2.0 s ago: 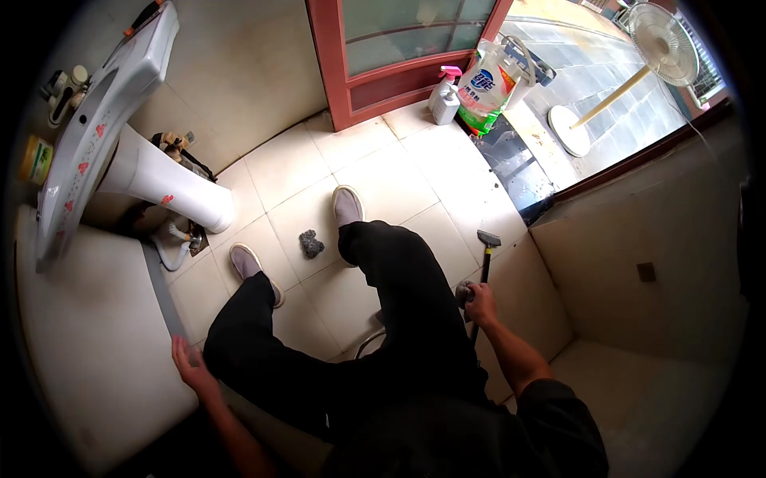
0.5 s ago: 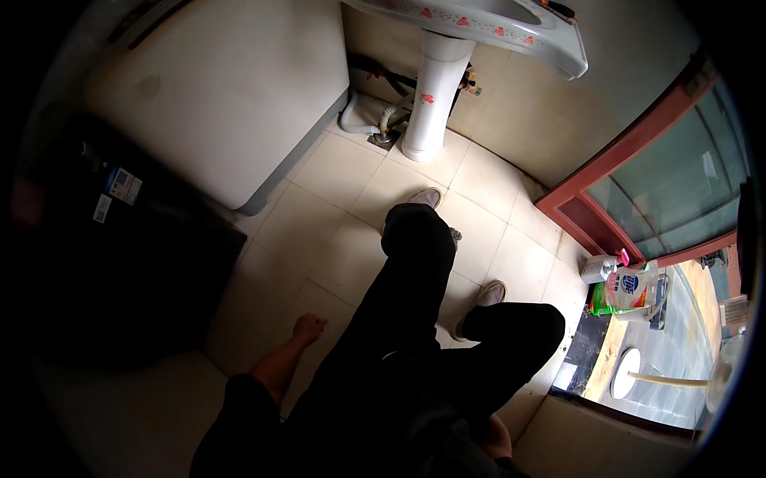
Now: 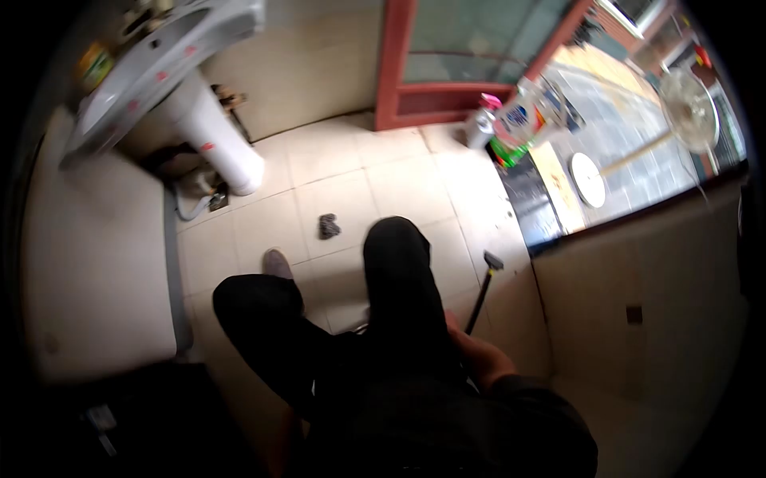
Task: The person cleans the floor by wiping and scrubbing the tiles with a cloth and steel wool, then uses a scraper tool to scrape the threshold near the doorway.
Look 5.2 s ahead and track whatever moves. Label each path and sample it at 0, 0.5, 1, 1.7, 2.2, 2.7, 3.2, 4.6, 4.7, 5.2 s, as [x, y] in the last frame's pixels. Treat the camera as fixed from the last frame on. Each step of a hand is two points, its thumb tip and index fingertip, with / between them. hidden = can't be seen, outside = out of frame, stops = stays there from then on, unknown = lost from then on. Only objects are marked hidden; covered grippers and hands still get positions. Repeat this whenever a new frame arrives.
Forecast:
long black scraper with yellow grip: [478, 305] [478, 305] [478, 305] [478, 305] [478, 305] [478, 305] [487, 303] [512, 325] [509, 319] [534, 232]
left hand: [313, 381]/[307, 376] [250, 337]/[255, 335] [193, 254]/[180, 239] [211, 223]/[228, 205] [213, 225]/[227, 206] [195, 235]/[209, 218] [229, 208]/[239, 200] [322, 171]/[329, 166] [328, 172]/[334, 167] [318, 176]/[324, 170]
right hand: [431, 317]/[429, 317] [445, 295]/[457, 281] [440, 342]/[446, 337] [429, 328]/[436, 324] [424, 336]/[427, 338] [459, 347]/[471, 344] [466, 338]/[474, 337] [500, 346]/[495, 345] [496, 342]/[492, 338] [530, 237]/[527, 240]

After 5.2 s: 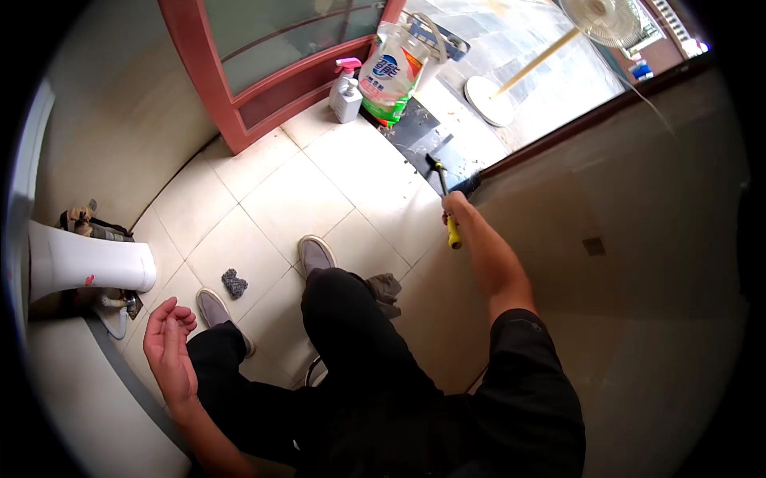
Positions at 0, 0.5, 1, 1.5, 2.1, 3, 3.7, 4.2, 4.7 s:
long black scraper with yellow grip: [448, 198] [447, 235] [418, 267] [449, 185] [448, 158] [440, 173] [311, 159] [390, 169] [368, 150]
left hand: [168, 315]/[172, 298] [125, 286]/[131, 269] [142, 295]/[148, 280] [135, 275]/[141, 262] [131, 271]/[136, 260] [132, 266]/[137, 255] [134, 263]/[138, 254] [117, 277]/[121, 267] [123, 275]/[128, 264]
right hand: [445, 202]/[442, 206] [449, 256]/[443, 241] [417, 284]/[413, 279] [446, 193]/[444, 191] [444, 161]/[443, 160] [436, 175]/[437, 170] [321, 159]/[314, 159] [405, 164]/[401, 172] [380, 147]/[377, 153]

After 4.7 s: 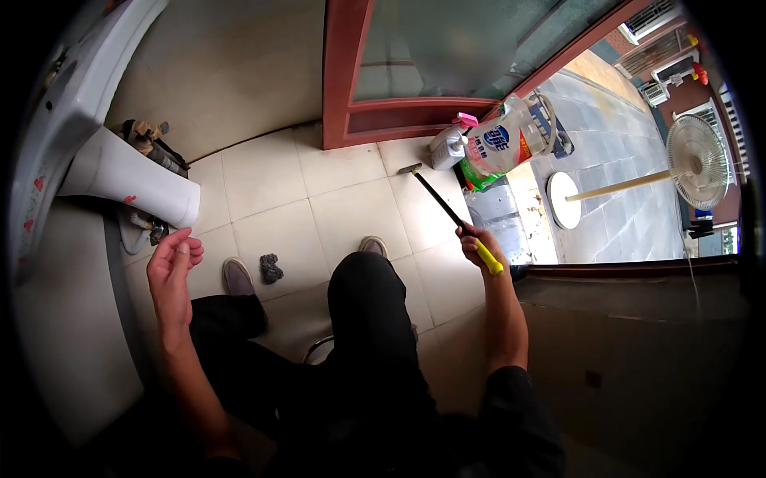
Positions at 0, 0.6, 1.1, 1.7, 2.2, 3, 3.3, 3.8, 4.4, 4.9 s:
long black scraper with yellow grip: [454, 216] [450, 197] [501, 257] [509, 229] [437, 285] [479, 277] [422, 291] [502, 260] [472, 296] [438, 382]
left hand: [182, 241]/[190, 230] [188, 238]/[195, 226] [184, 238]/[192, 224] [181, 242]/[188, 229] [189, 238]/[196, 224] [182, 246]/[189, 232] [193, 239]/[200, 225] [183, 246]/[190, 233] [198, 232]/[205, 219] [181, 238]/[188, 225]
right hand: [467, 221]/[462, 226] [458, 200]/[455, 207] [517, 266]/[512, 264] [525, 226]/[522, 233] [442, 309]/[435, 290] [478, 294]/[474, 279] [419, 310]/[417, 289] [499, 264]/[496, 258] [465, 311]/[466, 297] [436, 419]/[444, 401]

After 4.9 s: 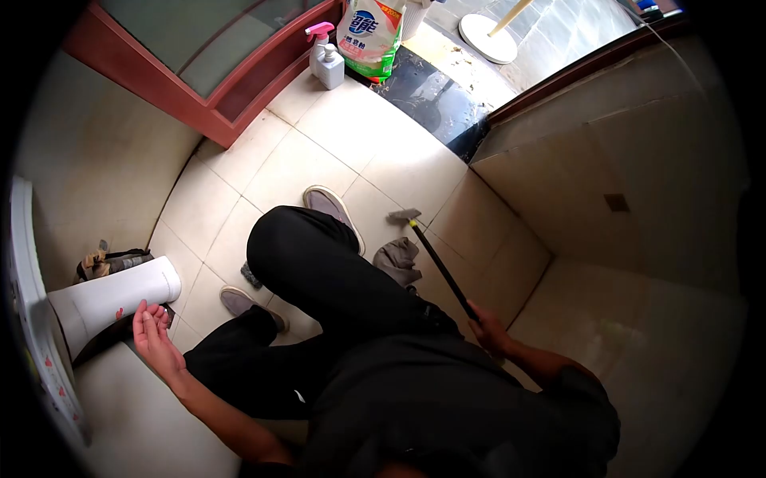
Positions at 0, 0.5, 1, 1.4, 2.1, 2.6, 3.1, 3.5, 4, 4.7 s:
long black scraper with yellow grip: [451, 283] [452, 214] [477, 116] [491, 158] [491, 133] [479, 116] [430, 102] [441, 106] [471, 117] [481, 115]
left hand: [143, 313]/[143, 299] [144, 307]/[145, 293] [146, 331]/[147, 320] [144, 301]/[146, 290] [148, 303]/[148, 295] [149, 310]/[148, 301] [148, 313]/[147, 305] [149, 303]/[149, 293] [152, 297]/[151, 286] [149, 297]/[148, 285]
right hand: [471, 322]/[469, 300] [452, 239]/[450, 227] [476, 131]/[476, 133] [491, 185]/[488, 178] [489, 153]/[487, 151] [475, 131]/[475, 133] [435, 124]/[431, 123] [448, 136]/[444, 130] [475, 133]/[473, 122] [487, 121]/[479, 130]

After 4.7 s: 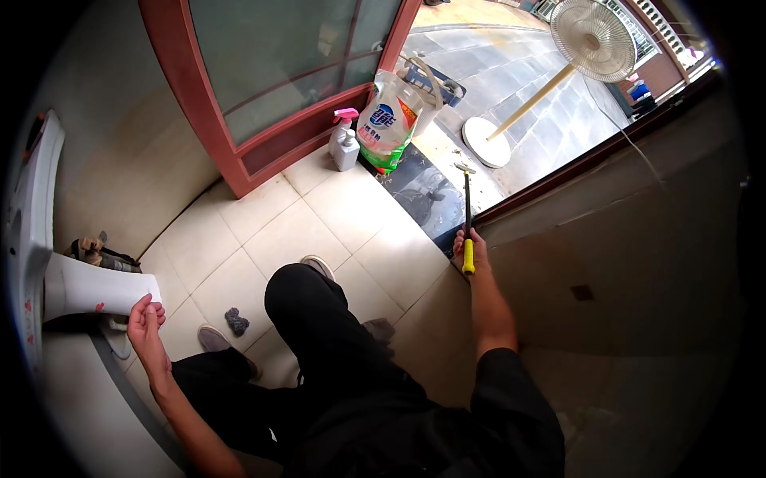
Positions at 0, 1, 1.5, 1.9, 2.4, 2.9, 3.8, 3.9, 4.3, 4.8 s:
long black scraper with yellow grip: [468, 219] [440, 317] [412, 339] stops
left hand: [148, 305]/[150, 294] [153, 288]/[154, 274] [156, 306]/[147, 294] [194, 419]/[185, 419] [280, 446]/[278, 445] [359, 438]/[364, 443] [296, 426]/[300, 427] [294, 429]/[298, 429] [303, 435]/[308, 439] [282, 408]/[288, 411]
right hand: [472, 223]/[465, 230] [427, 338]/[429, 344] [418, 351]/[423, 354] [398, 333]/[404, 332] [413, 331]/[419, 326] [403, 323]/[410, 313] [409, 313]/[417, 299] [408, 314]/[416, 300] [404, 328]/[411, 311] [421, 361]/[441, 353]

